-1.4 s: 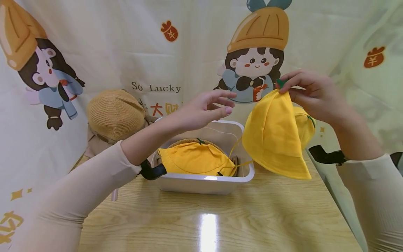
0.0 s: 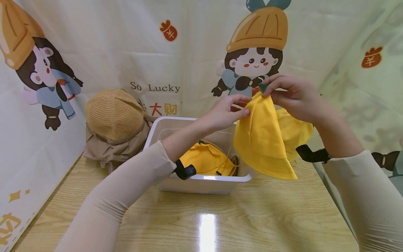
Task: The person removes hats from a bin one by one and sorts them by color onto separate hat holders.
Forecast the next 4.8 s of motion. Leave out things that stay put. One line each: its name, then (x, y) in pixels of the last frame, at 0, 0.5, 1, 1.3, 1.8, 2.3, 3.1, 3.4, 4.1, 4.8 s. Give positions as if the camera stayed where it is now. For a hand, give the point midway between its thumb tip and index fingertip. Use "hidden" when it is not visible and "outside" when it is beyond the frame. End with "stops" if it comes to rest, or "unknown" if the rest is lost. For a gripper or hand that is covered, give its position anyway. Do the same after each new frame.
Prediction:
yellow bucket hat with green sprout: (261, 137) (255, 137) (248, 139) (244, 138) (242, 136) (243, 136) (240, 140) (240, 139) (245, 131) (246, 131)
left hand: (253, 106) (248, 105) (243, 104) (240, 103) (238, 101) (239, 101) (244, 103) (242, 104) (236, 95) (236, 93)
right hand: (269, 97) (260, 96) (261, 90) (270, 85) (271, 98) (255, 111) (245, 108) (244, 108) (257, 104) (275, 102)

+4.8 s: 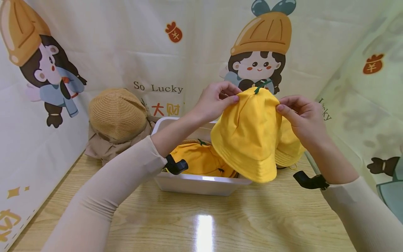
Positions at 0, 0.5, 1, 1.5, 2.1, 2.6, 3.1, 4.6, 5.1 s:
yellow bucket hat with green sprout: (249, 134) (262, 128) (277, 122) (285, 121) (295, 122) (302, 124) (299, 129) (287, 134) (286, 135)
left hand: (241, 95) (253, 89) (270, 83) (278, 83) (286, 86) (294, 89) (291, 96) (298, 108) (308, 124)
right hand: (279, 105) (296, 100) (314, 94) (326, 91) (334, 92) (341, 93) (336, 101) (318, 111) (307, 115)

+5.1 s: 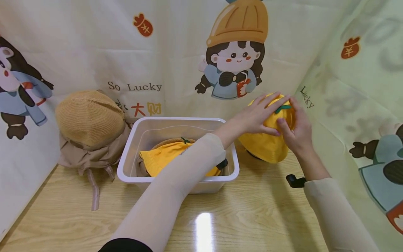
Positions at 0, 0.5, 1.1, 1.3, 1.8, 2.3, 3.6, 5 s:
right hand: (287, 106) (283, 105) (287, 104) (290, 107) (274, 120) (275, 113) (275, 120) (224, 149)

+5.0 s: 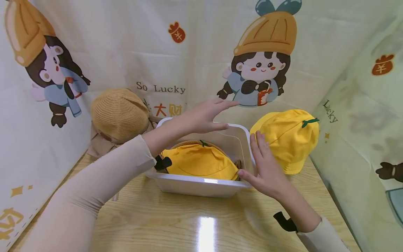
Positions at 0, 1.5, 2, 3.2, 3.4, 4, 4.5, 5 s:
yellow bucket hat with green sprout: (200, 162) (200, 162) (200, 162) (200, 162) (200, 162) (200, 162) (191, 163) (190, 164)
left hand: (235, 115) (171, 161) (168, 163) unknown
right hand: (245, 154) (220, 144) (204, 139) (180, 149) (181, 154) (191, 156) (195, 154) (195, 151)

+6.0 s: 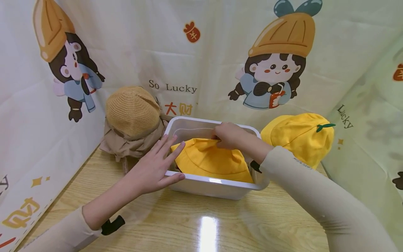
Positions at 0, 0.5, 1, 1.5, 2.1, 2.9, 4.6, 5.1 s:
yellow bucket hat with green sprout: (211, 160) (214, 155) (217, 149) (221, 138) (232, 125) (267, 108) hidden hidden
right hand: (215, 145) (220, 138) (224, 129) (232, 114) (248, 97) (285, 74) unknown

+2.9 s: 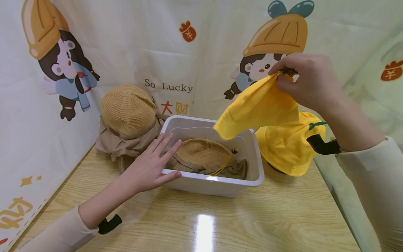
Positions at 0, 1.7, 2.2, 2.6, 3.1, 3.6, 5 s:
yellow bucket hat with green sprout: (261, 106) hidden hidden hidden (339, 121) (322, 124) (299, 116)

